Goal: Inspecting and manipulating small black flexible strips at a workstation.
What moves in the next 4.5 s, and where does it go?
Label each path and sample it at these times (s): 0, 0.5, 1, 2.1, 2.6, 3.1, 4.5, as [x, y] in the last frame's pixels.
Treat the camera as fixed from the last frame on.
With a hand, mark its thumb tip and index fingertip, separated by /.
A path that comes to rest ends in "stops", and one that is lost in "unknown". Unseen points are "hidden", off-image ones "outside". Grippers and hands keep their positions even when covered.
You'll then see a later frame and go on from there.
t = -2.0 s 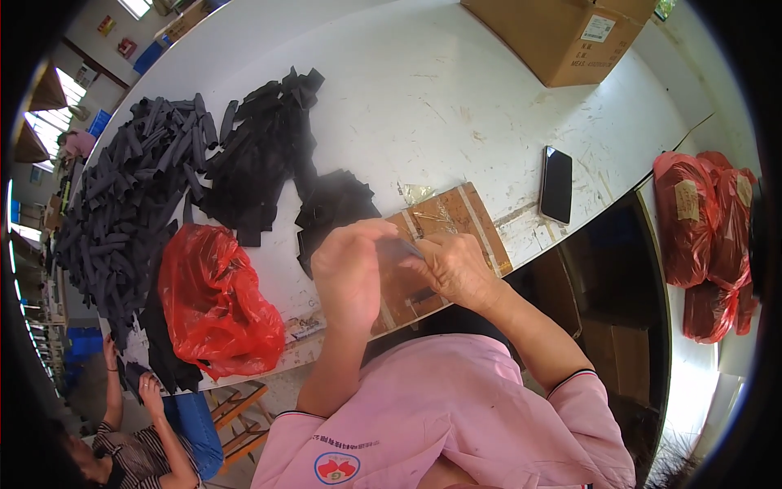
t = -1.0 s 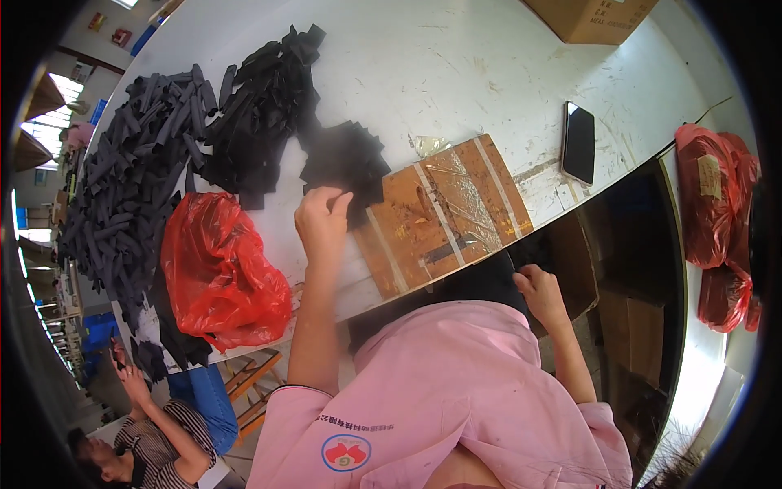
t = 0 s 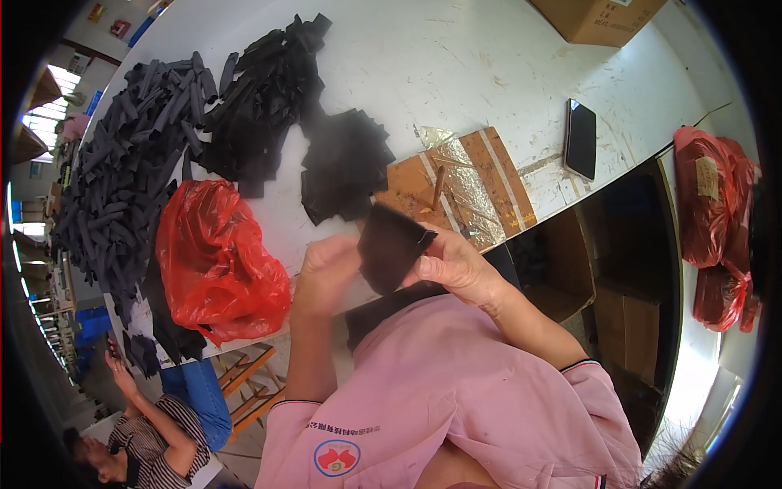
black fabric sleeve: [391, 247] [434, 243] [436, 245] [412, 242] [426, 283] [437, 221] [459, 185]
left hand: [355, 247]/[367, 240] [408, 246]/[406, 238] [416, 250]/[421, 256] [408, 249]/[404, 234] [425, 285]/[431, 247] [416, 203]/[418, 176] [434, 190]/[427, 164]
right hand: [412, 262]/[396, 242] [430, 244]/[435, 238] [454, 258]/[449, 241] [426, 243]/[431, 253] [436, 237]/[437, 248] [450, 175]/[458, 189] [450, 166]/[451, 171]

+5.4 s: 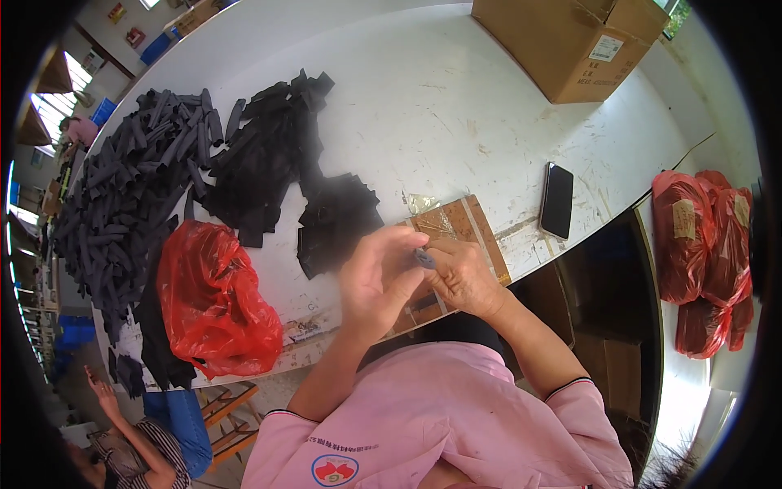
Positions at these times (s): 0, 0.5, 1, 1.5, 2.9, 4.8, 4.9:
black fabric sleeve: [423, 258] [421, 257] [426, 262] [400, 261] hidden hidden hidden
black fabric sleeve: hidden hidden hidden hidden [395, 299] [411, 298] [411, 296]
left hand: [419, 263]/[415, 246] [429, 265]/[428, 252] [428, 264]/[428, 251] [362, 255]/[370, 247] [372, 304]/[374, 305] [394, 318]/[396, 312] [396, 318]/[398, 309]
right hand: [416, 274]/[431, 267] [416, 278]/[428, 271] [421, 273]/[429, 266] [415, 275]/[434, 268] [402, 304]/[389, 305] [424, 287]/[405, 294] [423, 285]/[405, 292]

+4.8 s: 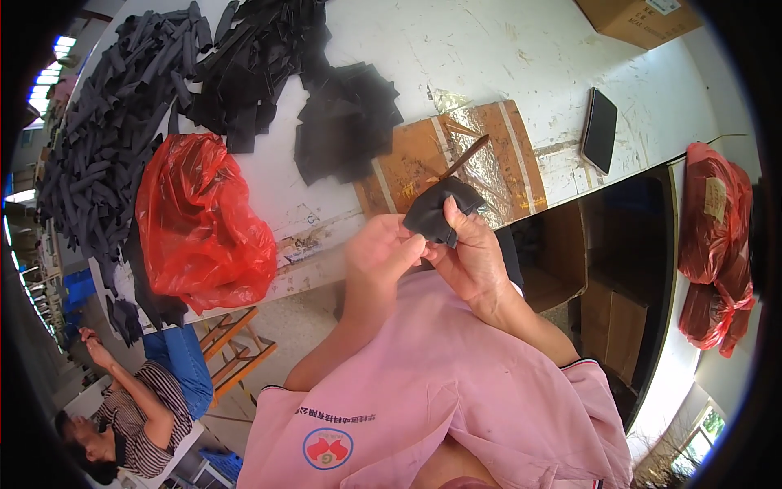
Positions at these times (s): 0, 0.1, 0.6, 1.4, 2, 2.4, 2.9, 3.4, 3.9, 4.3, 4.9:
black fabric sleeve: [437, 210] [437, 208] [400, 201] [422, 209] [445, 232] [470, 220] [467, 186] [463, 165] [468, 163] [439, 154] [473, 170]
left hand: [415, 234]/[417, 227] [418, 234]/[420, 223] [404, 230]/[404, 227] [408, 221]/[402, 207] [442, 233]/[437, 220] [440, 204]/[441, 166] [442, 168]/[459, 113] [437, 149]/[437, 118] [454, 153]/[446, 134] [441, 159]/[439, 134] [481, 163]/[485, 141]
right hand: [455, 198]/[430, 205] [453, 196]/[429, 202] [438, 246]/[455, 234] [426, 224]/[427, 232] [448, 227]/[458, 218] [491, 182]/[497, 182] [472, 140]/[465, 165] [468, 138]/[460, 149] [444, 192]/[472, 155] [446, 183]/[471, 180] [453, 174]/[460, 168]

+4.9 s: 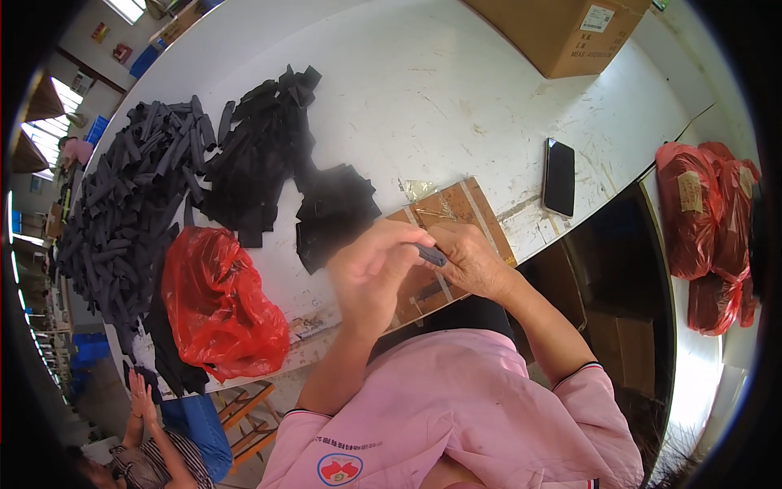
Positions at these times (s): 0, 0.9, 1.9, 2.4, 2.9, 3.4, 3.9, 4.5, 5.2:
black fabric sleeve: [428, 254] [549, 122] hidden hidden hidden hidden hidden hidden hidden
black fabric sleeve: hidden hidden [373, 277] [385, 269] [385, 273] [382, 282] [372, 308] [388, 324] [393, 243]
left hand: [423, 253]/[424, 236] [361, 226]/[349, 209] [339, 261]/[346, 253] [375, 307]/[374, 296] [380, 300]/[376, 292] [375, 304]/[371, 301] [362, 316]/[358, 297] [382, 336]/[379, 284] [364, 235]/[386, 194]
right hand: [418, 258]/[425, 250] [536, 156]/[517, 207] [367, 282]/[361, 285] [379, 261]/[376, 280] [383, 257]/[380, 280] [383, 309]/[397, 286] [380, 303]/[380, 298] [391, 301]/[393, 312] [405, 206]/[414, 233]

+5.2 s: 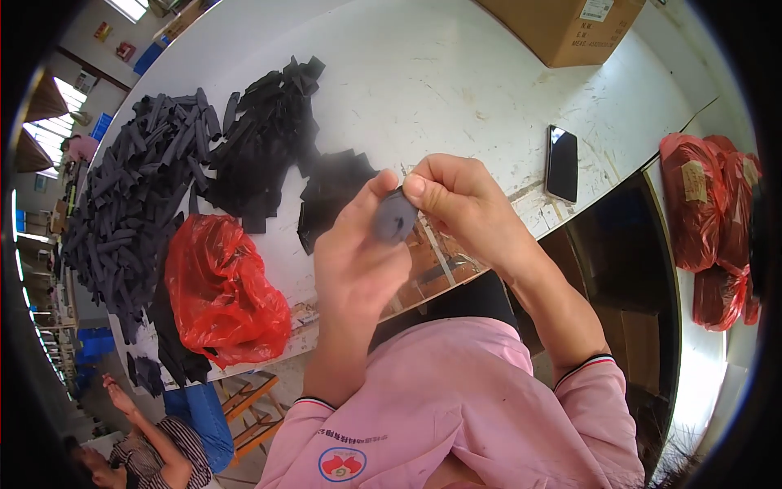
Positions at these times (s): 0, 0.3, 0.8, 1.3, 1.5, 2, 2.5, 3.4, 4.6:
black fabric sleeve: [393, 218] [393, 209] [374, 194] [420, 241] [411, 229] [397, 224] [419, 222] [408, 225] hidden
left hand: [365, 210]/[386, 170] [371, 195]/[382, 177] [358, 197]/[369, 173] [407, 240]/[402, 213] [404, 235]/[398, 209] [384, 234]/[384, 222] [441, 228]/[435, 214] [386, 213]/[391, 207] [343, 257]/[352, 257]
right hand: [405, 180]/[415, 208] [405, 188]/[413, 212] [392, 186]/[404, 213] [411, 214]/[418, 231] [412, 214]/[417, 231] [414, 243]/[435, 236] [416, 240]/[427, 235] [412, 244]/[437, 241] [381, 262]/[371, 267]

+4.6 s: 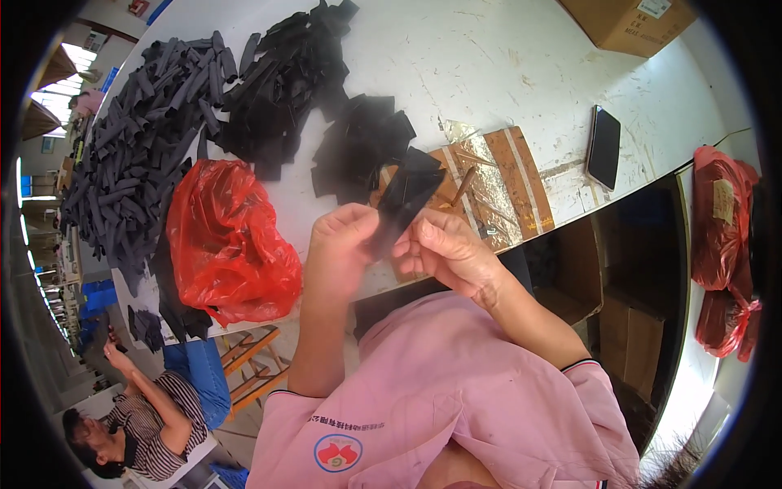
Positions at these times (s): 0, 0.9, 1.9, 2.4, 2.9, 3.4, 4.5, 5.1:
black fabric sleeve: [401, 208] [429, 214] [409, 214] [429, 229] [462, 284] [434, 177] [485, 191] [474, 186]
left hand: [369, 214]/[379, 215] [386, 238]/[396, 234] [400, 235]/[396, 218] [436, 261]/[427, 232] [451, 261]/[449, 220] [409, 165]/[428, 139] [504, 205]/[497, 193] [487, 183]/[475, 184]
right hand: [413, 223]/[400, 228] [425, 218]/[414, 234] [423, 242]/[420, 247] [460, 246]/[462, 249] [483, 235]/[489, 243] [457, 153]/[459, 180] [461, 201]/[472, 194] [450, 206]/[459, 202]

